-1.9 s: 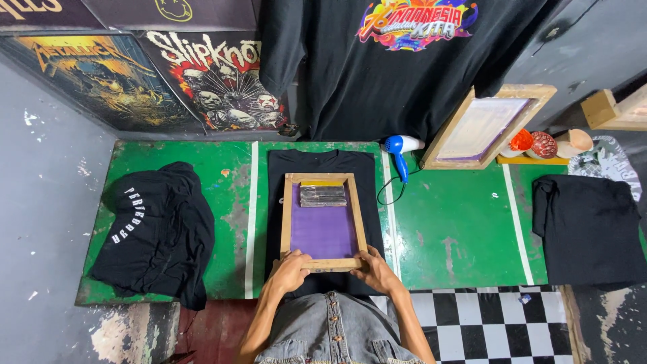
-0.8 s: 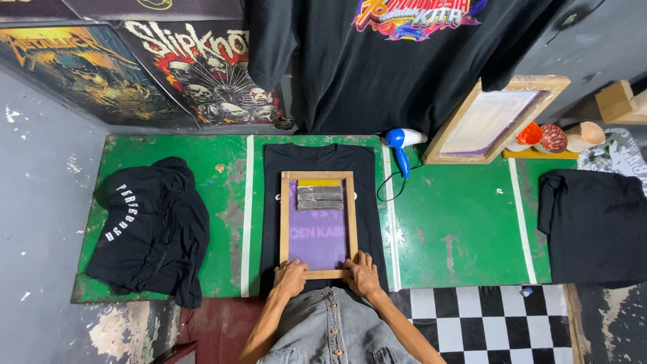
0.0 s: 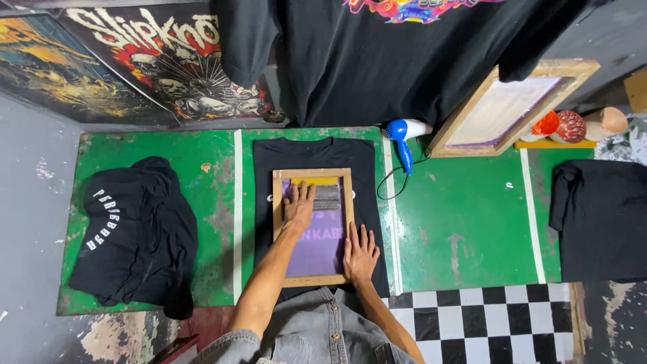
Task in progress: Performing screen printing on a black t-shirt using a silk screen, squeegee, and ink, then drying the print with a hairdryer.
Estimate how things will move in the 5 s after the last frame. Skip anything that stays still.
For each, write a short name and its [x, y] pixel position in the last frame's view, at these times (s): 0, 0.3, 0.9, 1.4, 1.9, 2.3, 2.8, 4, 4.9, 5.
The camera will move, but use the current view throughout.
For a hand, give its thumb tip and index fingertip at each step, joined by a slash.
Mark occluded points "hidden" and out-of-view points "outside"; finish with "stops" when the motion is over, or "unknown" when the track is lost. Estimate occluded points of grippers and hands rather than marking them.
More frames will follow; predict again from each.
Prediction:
squeegee with yellow blade: [315, 194] [315, 194] [317, 246] [316, 238] [314, 183] [316, 245] [316, 217] [312, 222] [316, 258] [316, 247]
left hand: [303, 213]/[312, 185] [306, 215]/[312, 186] [312, 243]/[310, 237] [312, 249]/[308, 237] [310, 185]/[313, 182] [313, 254]/[313, 233] [315, 224]/[312, 222] [312, 226]/[306, 218] [309, 266]/[309, 250] [311, 254]/[308, 247]

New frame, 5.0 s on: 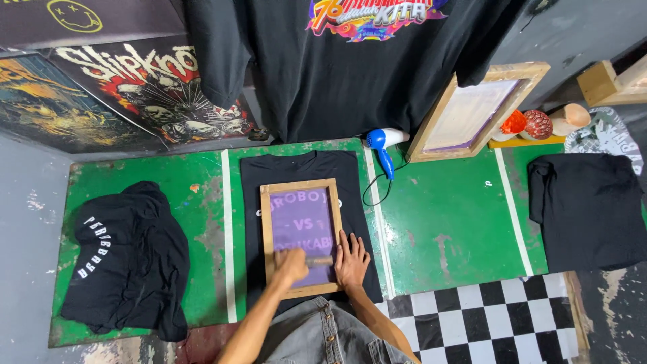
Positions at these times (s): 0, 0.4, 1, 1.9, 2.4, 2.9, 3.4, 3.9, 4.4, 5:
squeegee with yellow blade: [306, 261] [299, 198] [303, 277] [291, 209] [286, 217] stops
left hand: [304, 269]/[300, 263] [298, 206]/[293, 198] [297, 282]/[299, 268] [289, 219]/[293, 197] [299, 283]/[291, 257] [290, 302]/[290, 294] [287, 301]/[288, 290] [288, 298]/[288, 288] [286, 301]/[286, 289] [289, 273]/[284, 270]
right hand: [339, 247]/[340, 230] [339, 246]/[341, 229] [337, 248]/[342, 231] [335, 247]/[337, 231] [333, 265]/[338, 242] [342, 296]/[334, 275] [338, 297]/[336, 281] [339, 296]/[335, 270] [339, 297]/[334, 280] [325, 302]/[329, 284]

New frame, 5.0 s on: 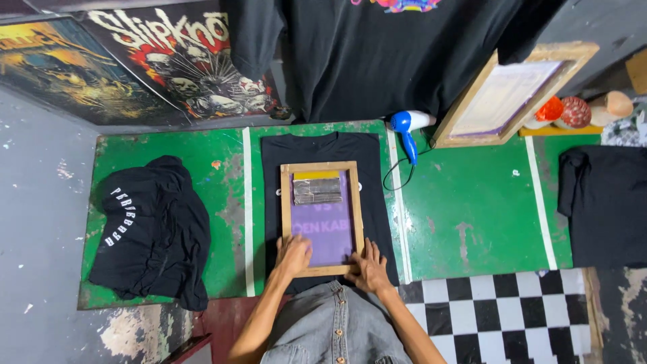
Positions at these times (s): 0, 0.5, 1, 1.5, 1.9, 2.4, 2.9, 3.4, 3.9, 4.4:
squeegee with yellow blade: [316, 188] [322, 181] [324, 174] [326, 250] [324, 214] [325, 202] [325, 241] [324, 183] [321, 252] [319, 183]
left hand: [312, 247]/[307, 243] [312, 203]/[325, 177] [323, 185]/[325, 169] [325, 263]/[329, 246] [325, 226]/[318, 226] [327, 211]/[328, 195] [329, 254]/[326, 247] [328, 195]/[327, 176] [325, 266]/[325, 246] [321, 191]/[320, 186]
right hand: [346, 277]/[351, 261] [358, 226]/[361, 210] stops

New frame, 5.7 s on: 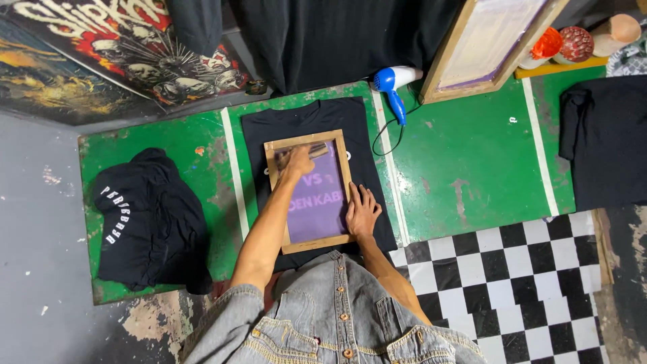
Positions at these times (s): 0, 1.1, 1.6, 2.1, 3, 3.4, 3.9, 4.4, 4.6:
squeegee with yellow blade: [302, 154] [308, 179] [304, 166] [296, 165] stops
left hand: [310, 160]/[311, 149] [315, 187]/[316, 173] [309, 182]/[312, 153] [310, 234]/[305, 209] [311, 249]/[311, 239] [301, 247]/[305, 234] [300, 249]/[304, 237] [307, 250]/[308, 240] [309, 249]/[309, 240]
right hand: [351, 199]/[350, 181] [351, 202]/[349, 183] [351, 202]/[349, 184] [350, 203]/[349, 183] [339, 246]/[346, 231] [340, 245]/[346, 226] [337, 245]/[341, 227] [337, 234]/[344, 209] [341, 224]/[350, 203]

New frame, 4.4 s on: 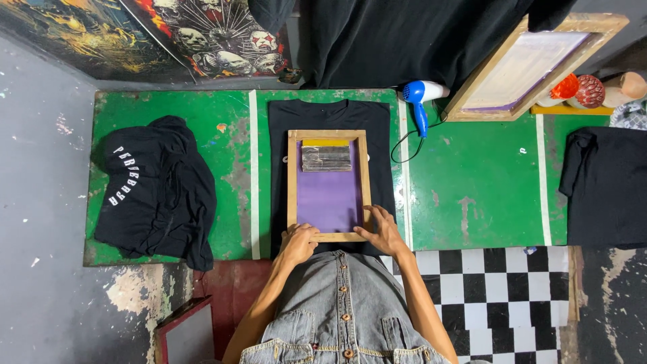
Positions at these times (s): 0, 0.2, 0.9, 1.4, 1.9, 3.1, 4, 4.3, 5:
squeegee with yellow blade: [326, 156] [326, 156] [329, 150] [334, 148] [337, 147] [336, 150] [333, 211] [333, 160] [334, 216]
left hand: [317, 244]/[318, 234] [317, 244]/[318, 235] [308, 178]/[316, 156] [321, 171]/[324, 148] [325, 163]/[325, 150] [328, 161]/[325, 154] [324, 224]/[323, 215] [328, 169]/[324, 164] [326, 226]/[329, 208]
right hand: [354, 230]/[362, 208] [355, 222]/[365, 203] [367, 195]/[369, 186] [366, 198]/[368, 188] [367, 199]/[367, 189] [375, 197]/[377, 187] stops

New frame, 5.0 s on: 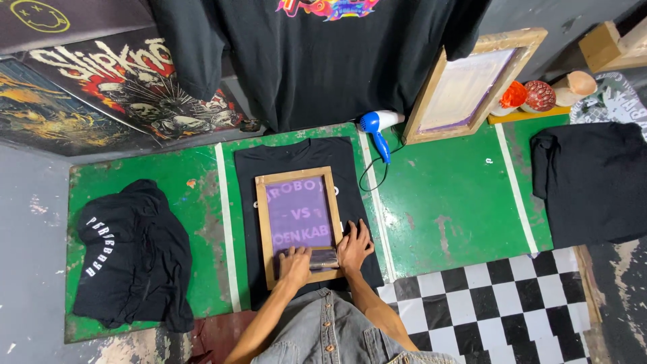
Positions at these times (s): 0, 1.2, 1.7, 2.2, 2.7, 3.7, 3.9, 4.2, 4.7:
squeegee with yellow blade: [309, 260] [307, 261] [302, 214] [304, 229] [307, 242] [295, 201] stops
left hand: [307, 269]/[308, 250] [304, 273]/[305, 250] [302, 221]/[304, 212] [302, 237]/[301, 218] [304, 251]/[303, 248] [292, 239]/[290, 211] [295, 262]/[295, 245] [308, 286]/[297, 278] [303, 286]/[297, 274]
right hand: [348, 236]/[349, 221] [346, 237]/[347, 222] [347, 237]/[348, 222] [345, 239]/[347, 222] [347, 240]/[348, 222] [350, 240]/[349, 224] [351, 240]/[350, 225] [336, 269]/[338, 249] [335, 285]/[339, 271]

